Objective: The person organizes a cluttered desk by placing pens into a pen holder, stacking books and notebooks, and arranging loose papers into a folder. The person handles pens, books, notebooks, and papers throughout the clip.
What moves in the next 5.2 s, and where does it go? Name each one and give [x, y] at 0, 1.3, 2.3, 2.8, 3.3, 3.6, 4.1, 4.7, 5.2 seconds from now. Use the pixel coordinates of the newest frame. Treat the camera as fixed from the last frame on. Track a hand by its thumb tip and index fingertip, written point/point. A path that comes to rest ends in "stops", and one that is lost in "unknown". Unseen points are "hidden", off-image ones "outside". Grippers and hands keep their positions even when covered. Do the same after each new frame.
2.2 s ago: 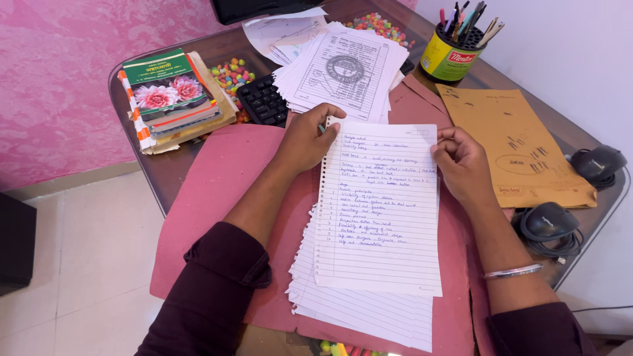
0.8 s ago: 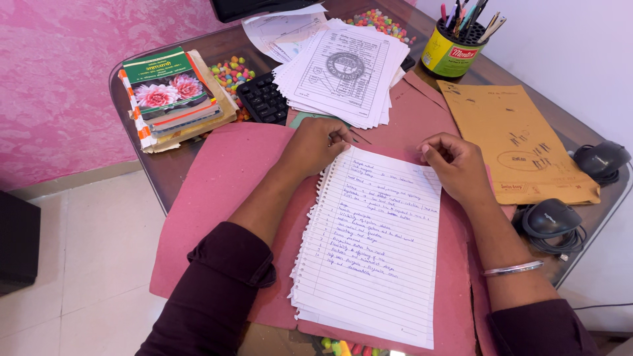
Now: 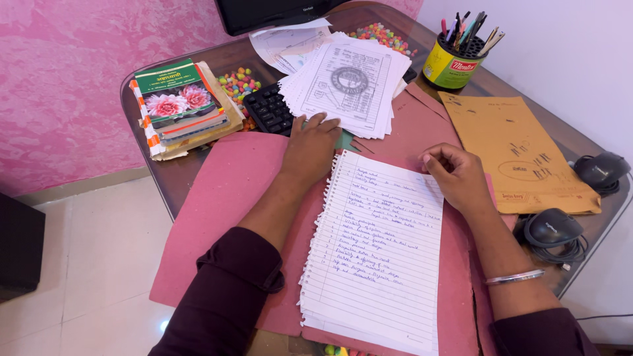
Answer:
photocopied sheet with round watermark: [349, 82] [397, 125] [385, 138] [332, 98] [386, 153] [384, 172] [373, 213] [373, 229] [377, 233]
left hand: [332, 144]/[337, 131] [370, 153]/[373, 147] [338, 125]/[338, 84] [311, 108]/[315, 114] [348, 140]/[349, 146] [335, 119]/[339, 121] [349, 154]/[349, 140] [348, 167]/[346, 144] [321, 132]/[329, 118]
right hand: [426, 157]/[423, 160] [432, 149]/[423, 137] [439, 155]/[431, 138] [470, 139]/[457, 120] [472, 138]/[445, 131] [443, 149]/[437, 132] [433, 148]/[431, 142] [425, 154]/[423, 150] [427, 151]/[423, 149]

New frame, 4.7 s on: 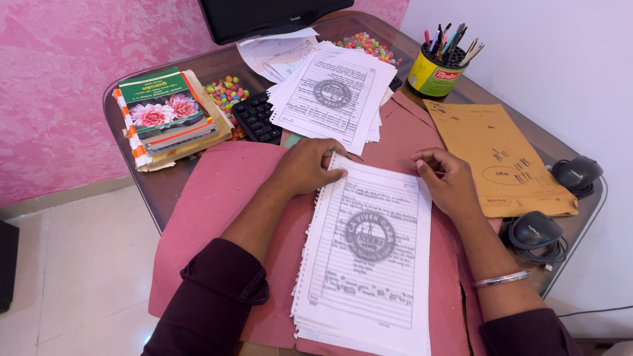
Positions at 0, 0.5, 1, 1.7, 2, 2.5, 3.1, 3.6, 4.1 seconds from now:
photocopied sheet with round watermark: [331, 94] [331, 94] [338, 104] [404, 138] [402, 141] [359, 76] [369, 205] [371, 213] [374, 225]
left hand: [344, 176]/[342, 154] [317, 142]/[325, 127] [327, 147]/[330, 145] [353, 142]/[345, 102] [347, 145]/[353, 128] [306, 108]/[309, 116] [347, 157]/[348, 160] [346, 161]/[351, 137] [343, 167]/[346, 152]
right hand: [418, 163]/[416, 159] [420, 161]/[416, 158] [409, 171]/[405, 159] [440, 154]/[436, 143] [426, 161]/[450, 134] [460, 146]/[471, 129] [427, 156]/[426, 151] [413, 161]/[414, 154] [401, 169]/[399, 161]

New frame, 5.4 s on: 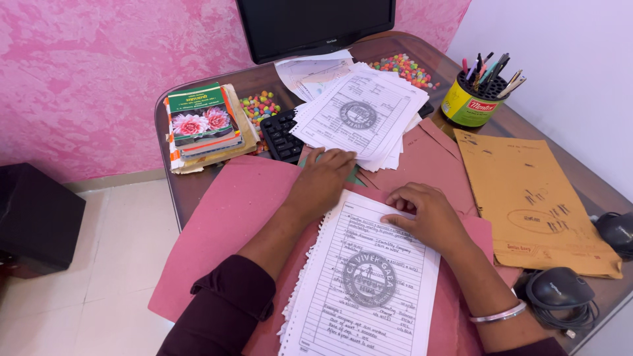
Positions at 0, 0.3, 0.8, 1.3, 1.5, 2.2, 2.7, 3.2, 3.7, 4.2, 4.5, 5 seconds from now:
photocopied sheet with round watermark: [358, 116] [345, 120] [398, 162] [364, 181] [366, 179] [407, 166] [364, 138] [377, 209] [370, 256] [366, 271] stops
photocopied sheet with round watermark: hidden hidden [367, 114] [367, 114] [367, 114] [367, 114] [367, 114] [367, 114] [367, 114] [367, 114] [367, 114] [345, 132]
left hand: [344, 183]/[353, 163] [332, 168]/[336, 163] [366, 193]/[369, 185] [308, 138]/[315, 128] [309, 147]/[317, 124] [333, 190]/[360, 156] [304, 132]/[310, 131] [329, 165]/[330, 168] [338, 179]/[333, 179] [352, 187]/[349, 178] [341, 178]/[349, 168] [337, 170]/[340, 166]
right hand: [382, 223]/[392, 205] [386, 211]/[392, 201] [405, 196]/[397, 174] [402, 215]/[398, 207] [405, 209]/[400, 199] [428, 183]/[436, 159] [452, 171]/[466, 148] [474, 163]/[454, 161] [421, 174]/[425, 184] [426, 169]/[421, 189] [426, 167]/[415, 188] [425, 169]/[413, 187]

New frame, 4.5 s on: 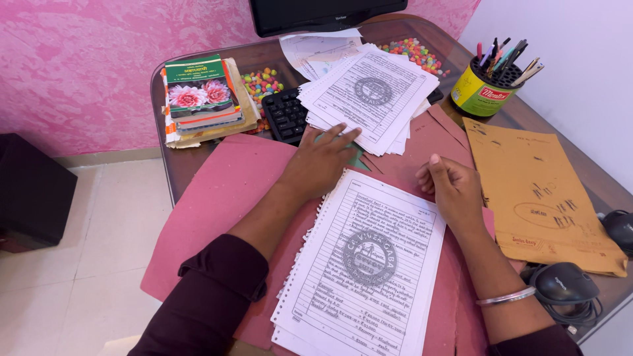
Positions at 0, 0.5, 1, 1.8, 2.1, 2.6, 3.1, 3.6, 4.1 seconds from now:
photocopied sheet with round watermark: [373, 92] [360, 104] [369, 123] [401, 142] [433, 106] [369, 152] [386, 175] [387, 200] [368, 242]
left hand: [345, 163]/[353, 153] [342, 155]/[345, 151] [346, 154]/[350, 151] [383, 202]/[390, 188] [377, 172]/[376, 159] [296, 104]/[333, 105] [344, 150]/[343, 141] [351, 154]/[345, 149] [345, 151]/[347, 147]
right hand: [435, 156]/[421, 177] [433, 158]/[419, 176] [427, 163]/[420, 166] [441, 157]/[452, 140] [465, 151]/[474, 140] [437, 179]/[418, 175] [488, 148]/[472, 134] [450, 155]/[447, 150] [444, 155]/[437, 152]

